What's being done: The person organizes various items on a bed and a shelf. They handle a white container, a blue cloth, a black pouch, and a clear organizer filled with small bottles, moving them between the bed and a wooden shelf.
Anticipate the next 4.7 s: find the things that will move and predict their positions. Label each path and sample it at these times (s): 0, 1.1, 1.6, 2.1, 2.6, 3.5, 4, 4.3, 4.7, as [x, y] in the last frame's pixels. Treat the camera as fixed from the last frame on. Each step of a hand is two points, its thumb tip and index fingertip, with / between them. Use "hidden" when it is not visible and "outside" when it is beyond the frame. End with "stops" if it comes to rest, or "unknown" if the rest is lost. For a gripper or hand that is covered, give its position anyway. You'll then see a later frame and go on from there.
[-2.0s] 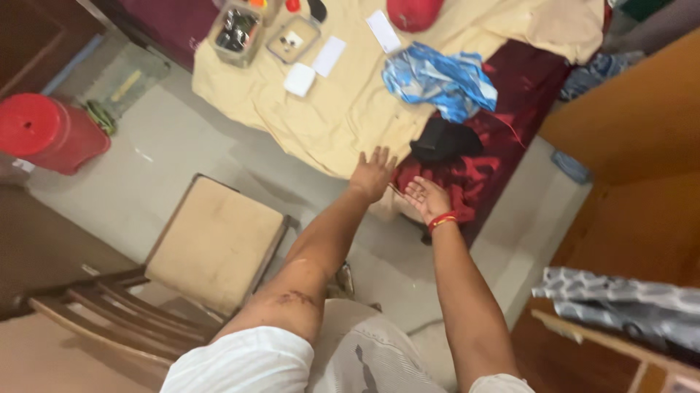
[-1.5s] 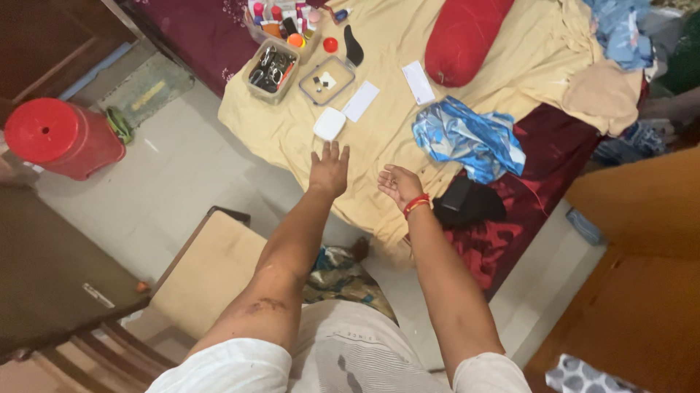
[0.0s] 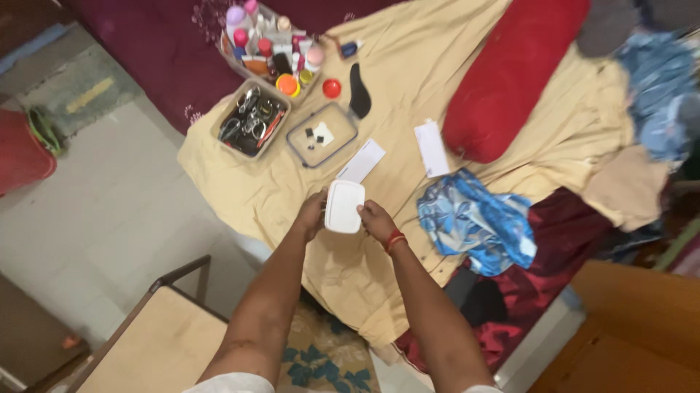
small clear plastic container: [343, 209] [482, 236] [465, 171] [478, 159] [484, 157] [489, 199] [499, 222] [495, 226] [517, 202]
white container lid: [345, 206] [485, 235] [496, 225] [568, 231] [548, 216] [510, 219] [505, 224] [501, 230] [519, 199]
left hand: [323, 186]/[337, 194] [486, 182]/[521, 222] [449, 134]/[488, 165] [454, 115]/[499, 146] [463, 112]/[511, 144] [494, 146]/[537, 184] [507, 165]/[545, 200] [492, 172]/[530, 209] [510, 150]/[558, 187]
right hand: [358, 206]/[360, 215] [507, 175]/[509, 184] [552, 161]/[548, 181] [607, 148]/[597, 194] [577, 141]/[568, 181] [538, 134]/[536, 151] [521, 139]/[530, 163] [520, 146]/[526, 172] [566, 128]/[569, 128]

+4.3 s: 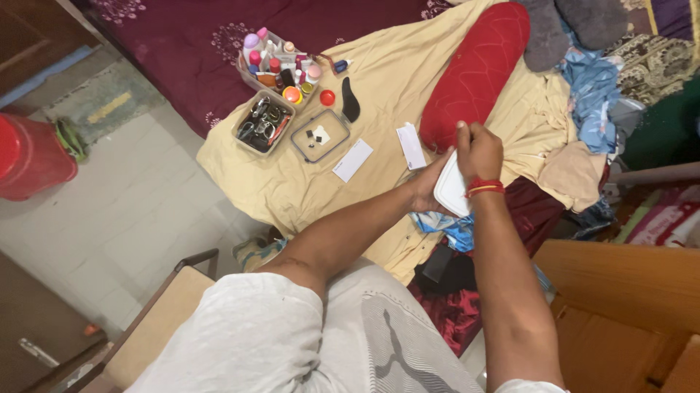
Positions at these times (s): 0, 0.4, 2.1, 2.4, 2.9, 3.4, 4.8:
small clear plastic container: [452, 186] [463, 164] [382, 196] [385, 187] [406, 185] [395, 187] [397, 206]
white container lid: [454, 184] [466, 162] [383, 194] [387, 187] [407, 185] [397, 186] [398, 205]
blue patterned cloth: [446, 227] [446, 227] [452, 204] [470, 200] [572, 173] [568, 193] hidden
black power bank: [436, 263] [436, 263] [436, 263] [436, 263] [436, 263] [436, 263] [428, 211]
left hand: [447, 146]/[477, 172] [455, 126]/[490, 152] [383, 181]/[380, 190] [386, 174]/[383, 184] [407, 170]/[404, 180] [397, 171]/[393, 181] [400, 192]/[394, 202]
right hand: [460, 122]/[467, 141] [487, 108]/[491, 109] [406, 228]/[428, 224] [451, 199]/[462, 198] [568, 189]/[588, 182] [550, 171]/[568, 163] [433, 235]/[437, 233]

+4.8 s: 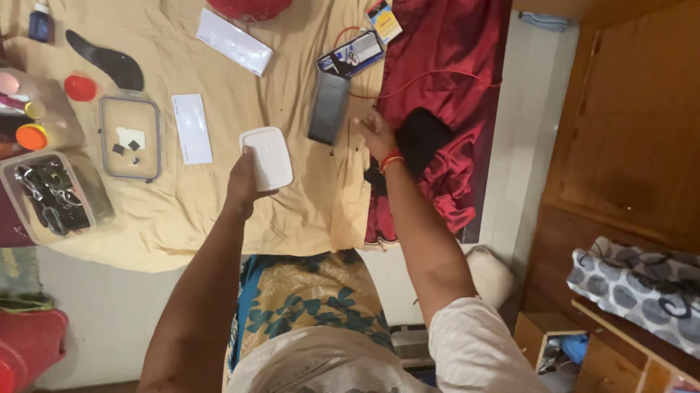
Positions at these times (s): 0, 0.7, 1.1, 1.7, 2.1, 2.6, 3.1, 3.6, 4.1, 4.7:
small clear plastic container: [266, 160] [270, 170] [262, 171] [255, 179] [262, 173] [265, 169] [274, 165] [279, 168] [282, 169] [278, 173]
white container lid: [267, 158] [271, 169] [263, 169] [255, 177] [263, 171] [266, 167] [274, 163] [280, 167] [283, 168] [278, 172]
black fabric pouch: [420, 140] [423, 129] [459, 109] [381, 93] [381, 93] [369, 81] [441, 99] [441, 112] stops
black power bank: [328, 107] [281, 81] stops
pale yellow sheet: [235, 109] [235, 109] [235, 109] [235, 109] [244, 128] [243, 126] [243, 126] [246, 126] stops
left hand: [246, 149]/[265, 152] [251, 159]/[268, 160] [243, 159]/[251, 158] [236, 167]/[247, 171] [242, 160]/[255, 163] [247, 156]/[260, 158] [257, 153]/[268, 156] [262, 158]/[272, 160] [265, 157]/[277, 159] [260, 162]/[271, 164]
right hand: [361, 124]/[367, 114] [433, 139]/[436, 133] [499, 98]/[498, 99] [372, 143]/[384, 133] [402, 153]/[408, 156] [389, 124]/[404, 82] [446, 127]/[455, 123] [404, 125]/[407, 129] [399, 127]/[401, 114] [400, 138]/[401, 125]

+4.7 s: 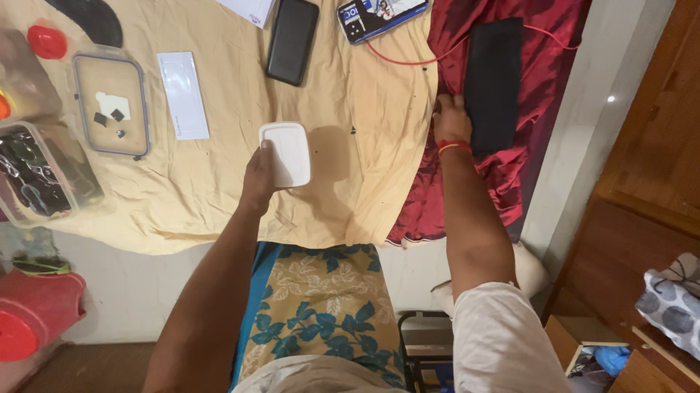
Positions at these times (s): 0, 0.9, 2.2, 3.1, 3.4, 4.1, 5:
small clear plastic container: [285, 156] [244, 165] [203, 146] [119, 170] [89, 181] [25, 224] outside
white container lid: [285, 155] [244, 164] [202, 145] [118, 168] [87, 179] [21, 223] outside
white paper envelope: [247, 9] [247, 9] [247, 9] outside [192, 74] [182, 83] outside
white paper envelope: [183, 95] [183, 95] [183, 95] [183, 95] [183, 95] [184, 87] outside
left hand: [264, 143]/[278, 144] [244, 147]/[261, 146] [222, 119]/[239, 115] [159, 155]/[179, 153] [146, 159]/[166, 157] [120, 182]/[143, 178] [71, 168]/[100, 165]
right hand: [436, 115]/[439, 98] [359, 135]/[357, 122] [274, 144]/[277, 129] [252, 28]/outside [210, 107]/[224, 83] [215, 105]/[210, 85] outside

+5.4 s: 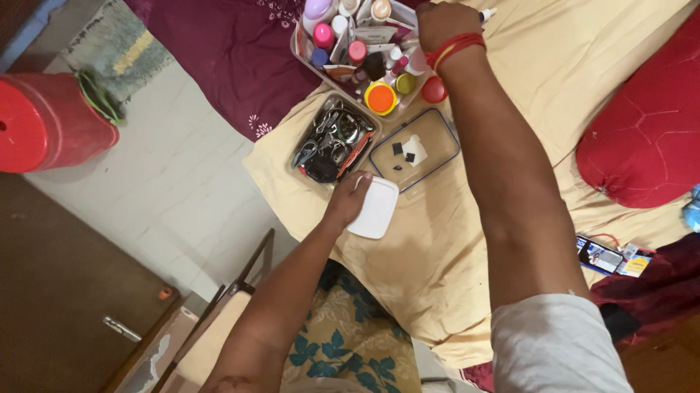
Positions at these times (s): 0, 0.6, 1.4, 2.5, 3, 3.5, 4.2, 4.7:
small clear plastic container: [373, 209] [373, 200] [443, 223] [464, 189] stops
white container lid: [374, 207] [374, 199] [442, 220] [466, 186] stops
white paper envelope: [402, 15] [408, 19] [416, 24] stops
blue dropper bottle: [485, 15] [485, 15] [485, 15] [475, 18] [467, 69] [392, 70] stops
left hand: [369, 175]/[370, 177] [367, 171]/[370, 176] [407, 194]/[394, 177] [400, 174]/[403, 164] [406, 177]/[409, 167] [395, 180]/[400, 165] [351, 113]/[351, 109] [262, 23]/[272, 30]
right hand: [432, 22]/[430, 14] [406, 32]/outside [429, 203]/[433, 188] [456, 27]/[470, 10] [464, 81]/[480, 59] [391, 82]/[393, 64] [428, 122]/[434, 112] [410, 97]/[417, 86]

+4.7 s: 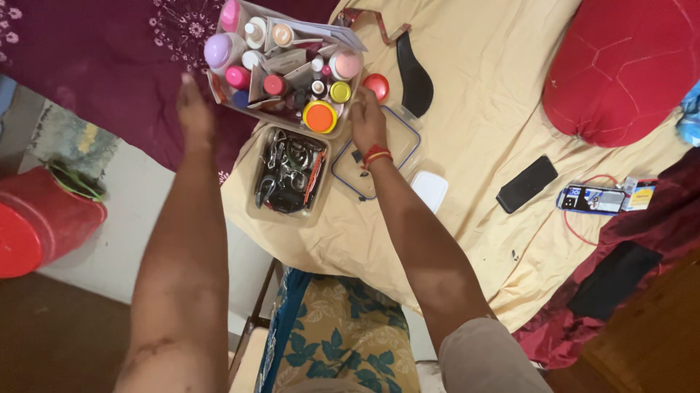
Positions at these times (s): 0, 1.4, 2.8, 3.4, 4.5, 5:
white paper envelope: [330, 31] [671, 305] outside outside outside hidden
blue dropper bottle: [317, 88] [602, 343] outside outside hidden hidden
clear organizer of small bottles: [284, 66] [601, 337] outside outside outside outside
left hand: [185, 74]/[199, 75] [526, 255]/[511, 262] outside outside outside outside
right hand: [355, 102]/[360, 87] [626, 372]/[643, 358] outside outside outside outside

